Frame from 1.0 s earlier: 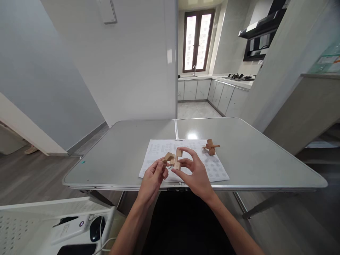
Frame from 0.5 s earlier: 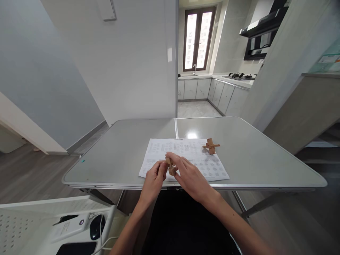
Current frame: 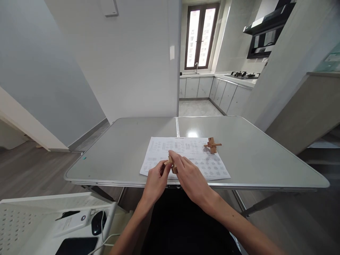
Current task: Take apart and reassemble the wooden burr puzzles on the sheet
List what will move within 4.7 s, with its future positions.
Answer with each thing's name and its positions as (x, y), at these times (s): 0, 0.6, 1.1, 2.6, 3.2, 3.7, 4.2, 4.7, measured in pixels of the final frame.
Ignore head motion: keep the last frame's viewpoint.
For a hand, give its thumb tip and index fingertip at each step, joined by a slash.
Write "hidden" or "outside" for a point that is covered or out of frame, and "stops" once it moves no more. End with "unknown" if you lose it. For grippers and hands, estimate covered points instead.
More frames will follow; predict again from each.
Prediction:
light wooden puzzle block with narrow neck: (173, 166) (185, 155) (191, 160) (190, 183) (187, 199) (185, 197) (184, 187) (174, 168)
light wooden C-shaped puzzle block: (174, 157) (174, 157) (174, 157) (183, 183) (183, 195) (180, 194) (180, 186) (167, 171)
left hand: (171, 162)/(173, 166) (167, 159)/(169, 169) (162, 157)/(160, 163) (186, 194)/(191, 177) (184, 210)/(184, 189) (182, 212)/(189, 190) (183, 199)/(188, 186) (169, 169)/(171, 178)
right hand: (180, 171)/(167, 153) (181, 164)/(187, 145) (186, 168)/(189, 152) (195, 187)/(178, 169) (196, 197)/(176, 198) (189, 205)/(174, 191) (187, 191)/(173, 180) (170, 179)/(166, 160)

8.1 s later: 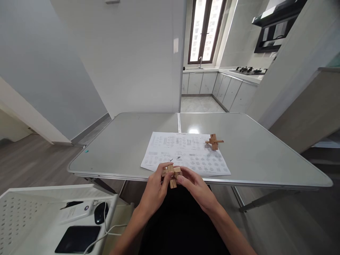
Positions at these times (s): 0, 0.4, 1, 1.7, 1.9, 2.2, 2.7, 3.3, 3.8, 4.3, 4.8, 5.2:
light wooden puzzle block with narrow neck: (173, 181) (176, 181) (177, 184) (177, 185) (178, 185) (179, 182) (216, 151) (218, 153) stops
light wooden notched puzzle block: (174, 171) (173, 173) (176, 177) (176, 178) (173, 182) (175, 180) (219, 154) stops
light wooden C-shaped puzzle block: (173, 174) (177, 175) (178, 179) (177, 180) (176, 181) (178, 180) (216, 152) stops
left hand: (171, 172)/(173, 165) (183, 190)/(176, 165) (179, 192)/(184, 170) (178, 194)/(179, 170) (177, 192)/(180, 170) (180, 194)/(179, 167) (161, 169)/(160, 162) (149, 158)/(147, 152) (146, 157)/(146, 153) (139, 159)/(143, 153) stops
right hand: (178, 176)/(172, 169) (182, 175)/(174, 169) (182, 184)/(174, 170) (181, 178)/(175, 178) (181, 177)/(180, 187) (185, 171)/(186, 187) (215, 150)/(214, 156) (204, 158)/(205, 162) stops

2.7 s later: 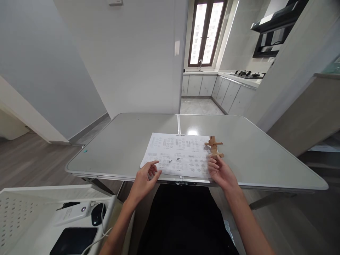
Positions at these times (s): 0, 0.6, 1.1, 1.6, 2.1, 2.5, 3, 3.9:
left hand: (161, 170)/(159, 163) (149, 159)/(146, 153) (145, 158)/(145, 153) (138, 160)/(143, 154) (140, 160)/(144, 155) (140, 161)/(144, 156) stops
right hand: (215, 152)/(214, 158) (204, 160)/(204, 164) (205, 159)/(205, 164) (205, 160)/(204, 163) (205, 160)/(204, 163) (205, 160)/(204, 163) (206, 160)/(205, 163) (216, 143)/(217, 142)

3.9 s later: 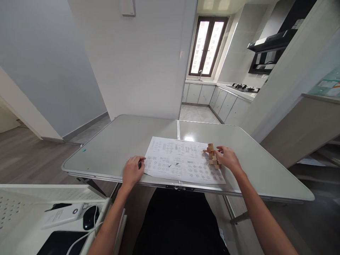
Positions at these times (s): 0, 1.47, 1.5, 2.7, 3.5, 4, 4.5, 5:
brown wooden notched puzzle slat: (210, 150) (176, 169) (176, 169) (178, 163) (180, 167) stops
brown wooden puzzle slat with oval slot: (212, 152) (180, 165) (180, 165) (172, 162) (162, 161) (170, 165) (170, 164) (174, 158)
brown wooden notched puzzle slat with mark: (211, 149) (177, 174) (177, 174) (176, 168) (163, 165) (171, 169) stops
left hand: (142, 162)/(146, 160) (177, 179)/(180, 156) (178, 180)/(179, 154) (182, 180)/(174, 147) (170, 173)/(159, 152) (178, 182)/(166, 153) (179, 185)/(167, 154) (168, 161)/(165, 155)
right hand: (215, 150)/(216, 149) (182, 167)/(182, 167) (183, 167)/(183, 166) (185, 158)/(175, 156) (178, 167)/(183, 158) (177, 167)/(174, 164) (177, 164)/(176, 166) (181, 161)/(179, 162)

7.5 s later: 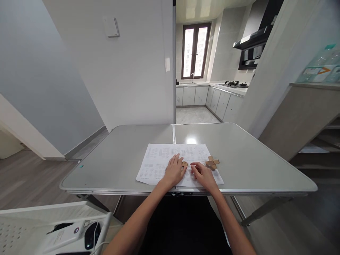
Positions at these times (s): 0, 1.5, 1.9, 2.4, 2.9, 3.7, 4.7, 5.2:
light wooden puzzle block with narrow neck: (212, 163) (212, 163) (211, 163) (204, 159) (172, 157) (165, 163) (170, 164) (172, 166)
light wooden notched puzzle block: (215, 162) (215, 162) (211, 163) (203, 156) (175, 154) (166, 159) (168, 162) (169, 163)
light wooden C-shaped puzzle block: (211, 164) hidden (209, 163) (203, 160) (171, 155) (165, 162) (171, 163) (172, 165)
brown wooden notched puzzle slat: (183, 166) (152, 155) stops
left hand: (186, 167)/(184, 160) (145, 151)/(145, 148) (145, 151)/(146, 149) (148, 149)/(149, 147) (167, 157)/(177, 157) (164, 161)/(169, 160) (165, 162)/(168, 159) (167, 163)/(169, 161)
right hand: (191, 165)/(190, 166) (199, 163)/(201, 160) (203, 162)/(210, 158) (200, 159)/(201, 159) (178, 155)/(177, 155) (171, 162)/(169, 161) (168, 170)/(167, 155) (169, 171)/(168, 158)

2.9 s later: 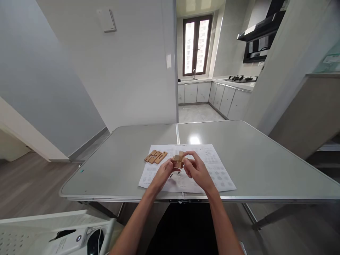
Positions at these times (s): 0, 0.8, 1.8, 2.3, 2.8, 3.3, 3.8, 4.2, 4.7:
light wooden puzzle block with narrow neck: (178, 161) (170, 168) (175, 168) (177, 171) (173, 169) (176, 171) (179, 173) (180, 174) (189, 172)
light wooden notched puzzle block: (181, 158) (171, 163) (173, 166) (174, 168) (181, 167) (192, 172) stops
light wooden C-shaped puzzle block: (177, 160) (169, 167) (176, 168) (178, 170) (174, 167) (178, 171) (186, 162) (200, 175) (198, 174)
left hand: (172, 161)/(183, 160) (168, 166)/(174, 163) (170, 167)/(173, 163) (172, 168)/(174, 164) (167, 166)/(172, 163) (176, 174)/(174, 163) (182, 179)/(176, 166) (185, 183)/(178, 168) (196, 183)/(195, 162)
right hand: (184, 159)/(183, 159) (176, 166)/(174, 166) (173, 175)/(171, 159) (175, 176)/(173, 163) (180, 175)/(180, 161) (184, 176)/(187, 164) (193, 166)/(192, 164) (206, 167)/(201, 169) (202, 168)/(199, 166)

